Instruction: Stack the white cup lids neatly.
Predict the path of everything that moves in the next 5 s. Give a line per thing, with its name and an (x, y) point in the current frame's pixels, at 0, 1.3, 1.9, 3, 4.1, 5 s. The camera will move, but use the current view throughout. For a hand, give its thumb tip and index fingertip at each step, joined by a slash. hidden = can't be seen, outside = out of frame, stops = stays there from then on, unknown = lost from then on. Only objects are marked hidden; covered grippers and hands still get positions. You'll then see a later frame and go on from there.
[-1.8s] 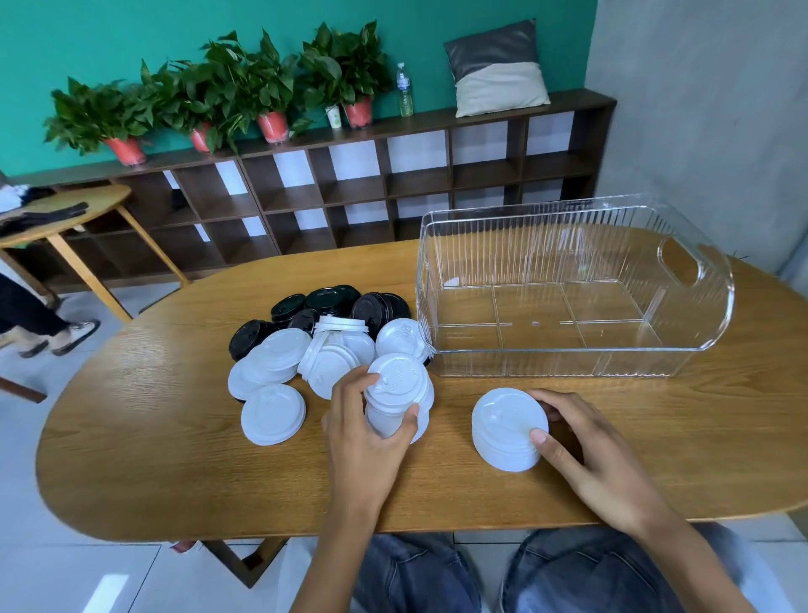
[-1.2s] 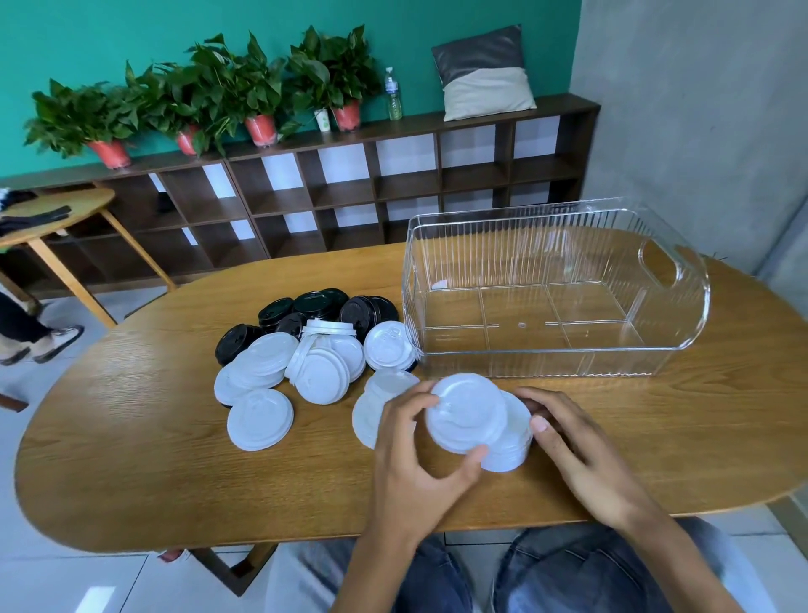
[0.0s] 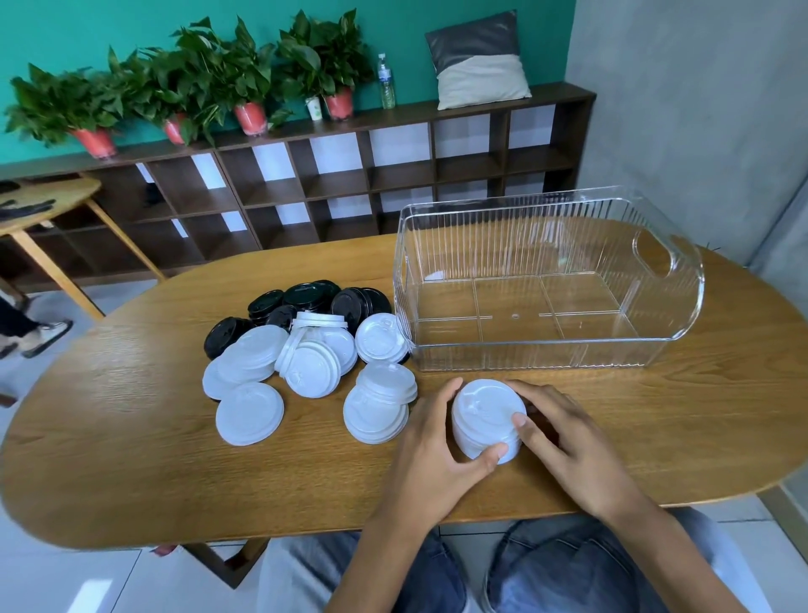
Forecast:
small bunch of white cup lids: (386, 382) (385, 386) (416, 425) (426, 424) (484, 406) (482, 404)
left hand: (502, 449)/(462, 375) (403, 406)/(369, 366) (449, 454)/(413, 394) (436, 457)/(405, 384) (492, 445)/(454, 376) (487, 436)/(451, 369)
right hand: (515, 420)/(500, 386) (520, 417)/(504, 384) (503, 441)/(502, 382) (509, 431)/(511, 380) (516, 417)/(500, 383) (515, 415)/(498, 381)

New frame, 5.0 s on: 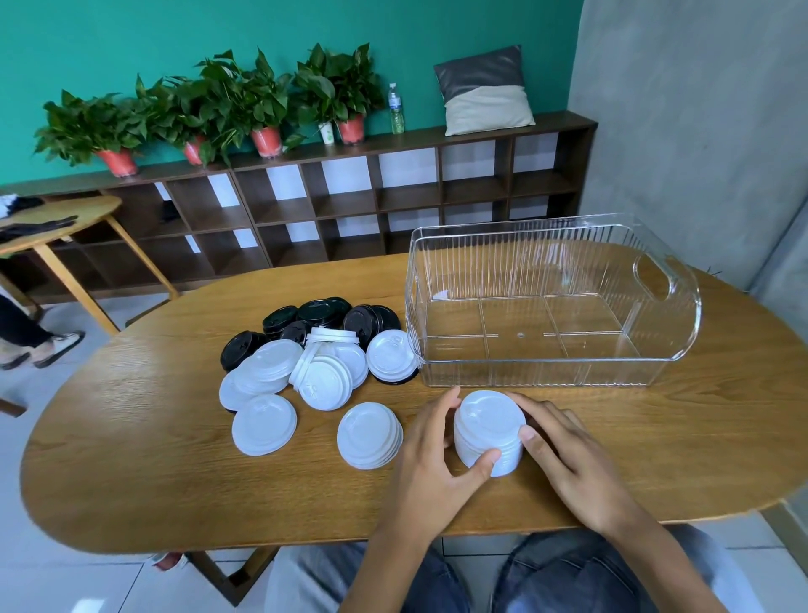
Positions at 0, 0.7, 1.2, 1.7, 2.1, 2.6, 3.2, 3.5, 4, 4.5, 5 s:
left hand: (494, 450)/(460, 385) (499, 453)/(460, 386) (496, 456)/(463, 391) (496, 462)/(465, 396) (496, 460)/(463, 394) (499, 464)/(465, 396) (503, 474)/(465, 389) (503, 472)/(464, 386) (371, 437)/(356, 393) (383, 451)/(347, 394) (375, 445)/(333, 396)
right hand: (522, 430)/(504, 397) (527, 429)/(505, 401) (526, 434)/(506, 403) (526, 440)/(507, 406) (524, 438)/(504, 404) (523, 437)/(504, 406) (509, 453)/(503, 399) (509, 450)/(503, 400) stops

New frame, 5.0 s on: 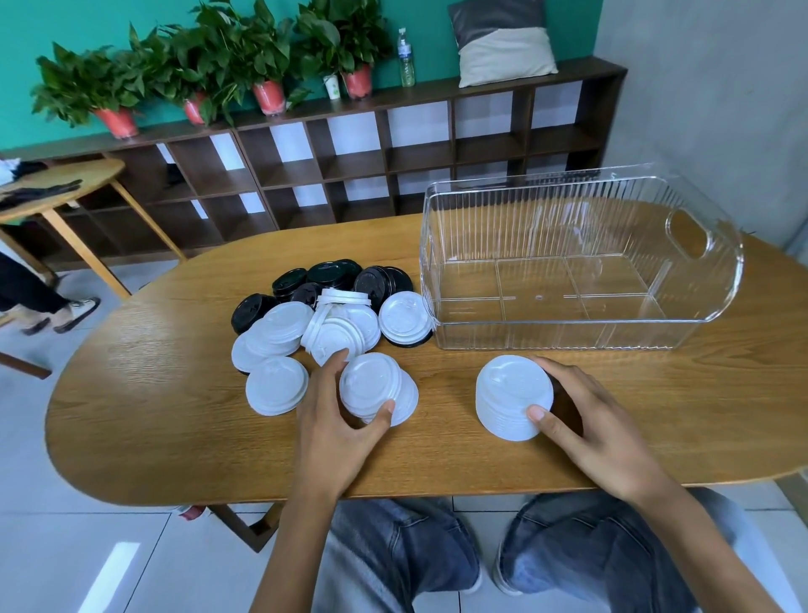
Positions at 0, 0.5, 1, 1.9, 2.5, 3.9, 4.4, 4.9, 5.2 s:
small bunch of white cup lids: (371, 384) (440, 385) (516, 381) stops
small bunch of white cup lids: (404, 402) (404, 402) (404, 402) (404, 402) (404, 402) (407, 388) (395, 384) stops
left hand: (388, 406)/(346, 357) (461, 416)/(413, 353) (548, 416)/(493, 347) (528, 413)/(479, 351) (477, 404)/(446, 353) (395, 412)/(380, 356) (384, 409)/(369, 354) (394, 413)/(368, 353) (403, 411)/(363, 355)
right hand: (533, 409)/(528, 361) (529, 406)/(524, 361) (550, 388)/(530, 360) (552, 387)/(528, 363) (540, 399)/(532, 351) (536, 405)/(530, 354) (534, 407)/(530, 357) (533, 407)/(529, 358) (530, 402)/(528, 357)

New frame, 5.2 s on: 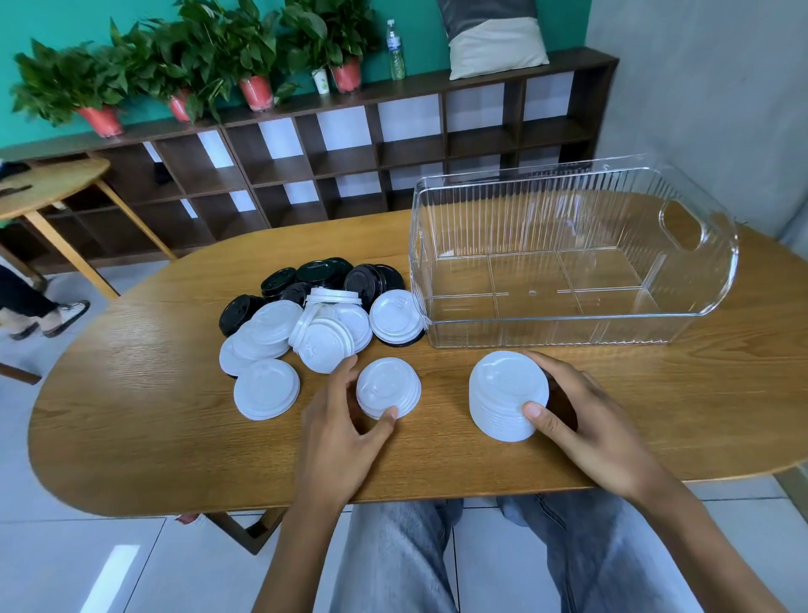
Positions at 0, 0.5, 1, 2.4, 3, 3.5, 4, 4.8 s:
small bunch of white cup lids: (388, 386) (374, 372) (499, 383) (503, 385) (502, 385) (502, 385) (502, 385) hidden
small bunch of white cup lids: hidden (394, 393) (394, 393) (394, 393) (388, 390) (422, 380) (428, 378) (503, 382)
left hand: (395, 412)/(354, 357) (374, 400)/(331, 351) (500, 414)/(462, 344) (502, 414)/(463, 345) (385, 405)/(364, 361) (406, 411)/(373, 354) (433, 401)/(407, 348) (502, 410)/(469, 340)
right hand: (524, 401)/(522, 355) (530, 411)/(520, 361) (548, 389)/(520, 355) (540, 400)/(515, 358) (538, 397)/(519, 359) (531, 405)/(518, 362) (531, 403)/(519, 362) (551, 390)/(521, 364)

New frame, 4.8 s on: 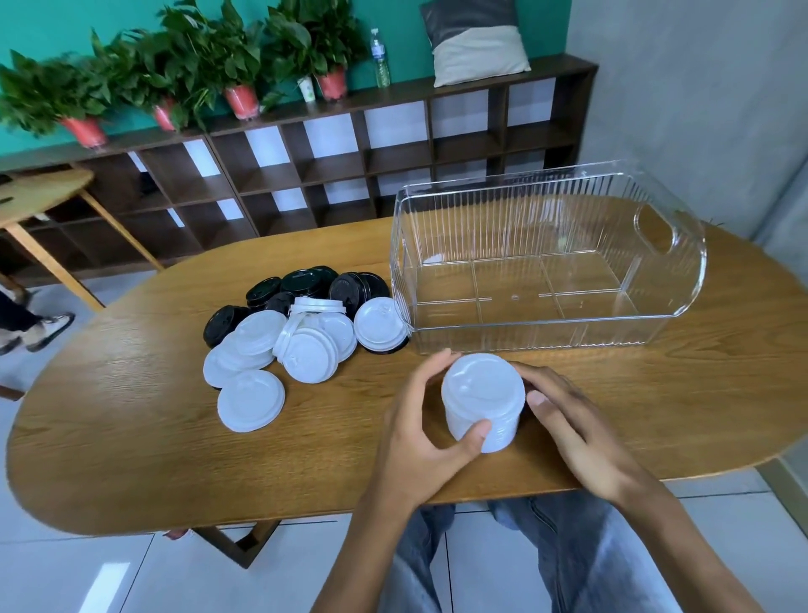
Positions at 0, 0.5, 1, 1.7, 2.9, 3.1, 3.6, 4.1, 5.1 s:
small bunch of white cup lids: (381, 324) (381, 324) (381, 324) (381, 324) (379, 334) (379, 335) (372, 335) (401, 404) (408, 384)
left hand: (482, 415)/(448, 348) (485, 420)/(457, 358) (485, 421)/(454, 356) (422, 383)/(401, 346) (390, 356)/(356, 319) (385, 355)/(353, 323) (385, 356)/(344, 318) (420, 418)/(380, 363) (425, 416)/(375, 349)

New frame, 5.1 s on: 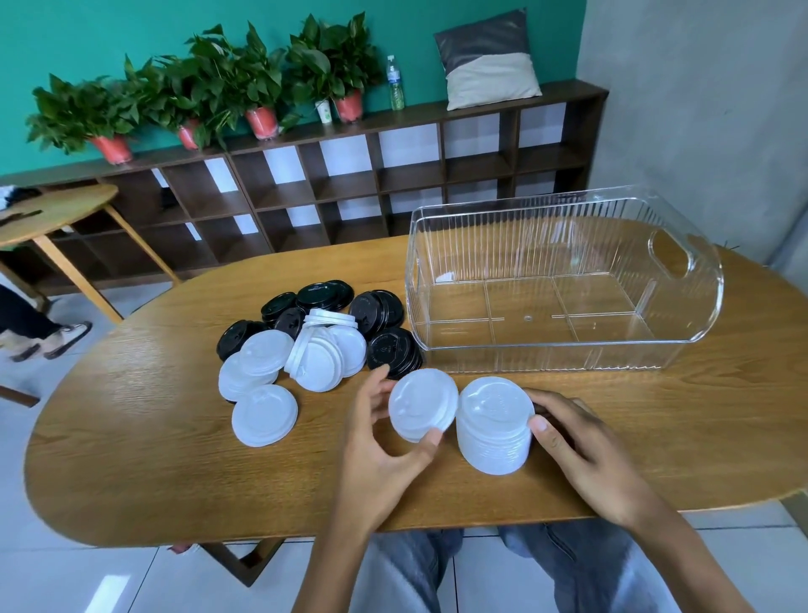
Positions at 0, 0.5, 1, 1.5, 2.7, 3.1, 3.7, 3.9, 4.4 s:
small bunch of white cup lids: (423, 403) (496, 406) stops
small bunch of white cup lids: (264, 415) (264, 415) (264, 415) (264, 415) (264, 415) (264, 415) (272, 410) (279, 409) (370, 443)
left hand: (439, 436)/(390, 367) (507, 447)/(468, 369) (505, 436)/(468, 368) (507, 432)/(466, 368) (498, 432)/(459, 374) (456, 419)/(440, 374) (295, 434)/(257, 385) (308, 427)/(255, 387) (413, 462)/(351, 406)
right hand: (533, 417)/(511, 398) (543, 413)/(511, 397) (537, 418)/(515, 377) (534, 416)/(514, 377) (530, 423)/(508, 379) (530, 430)/(510, 382) stops

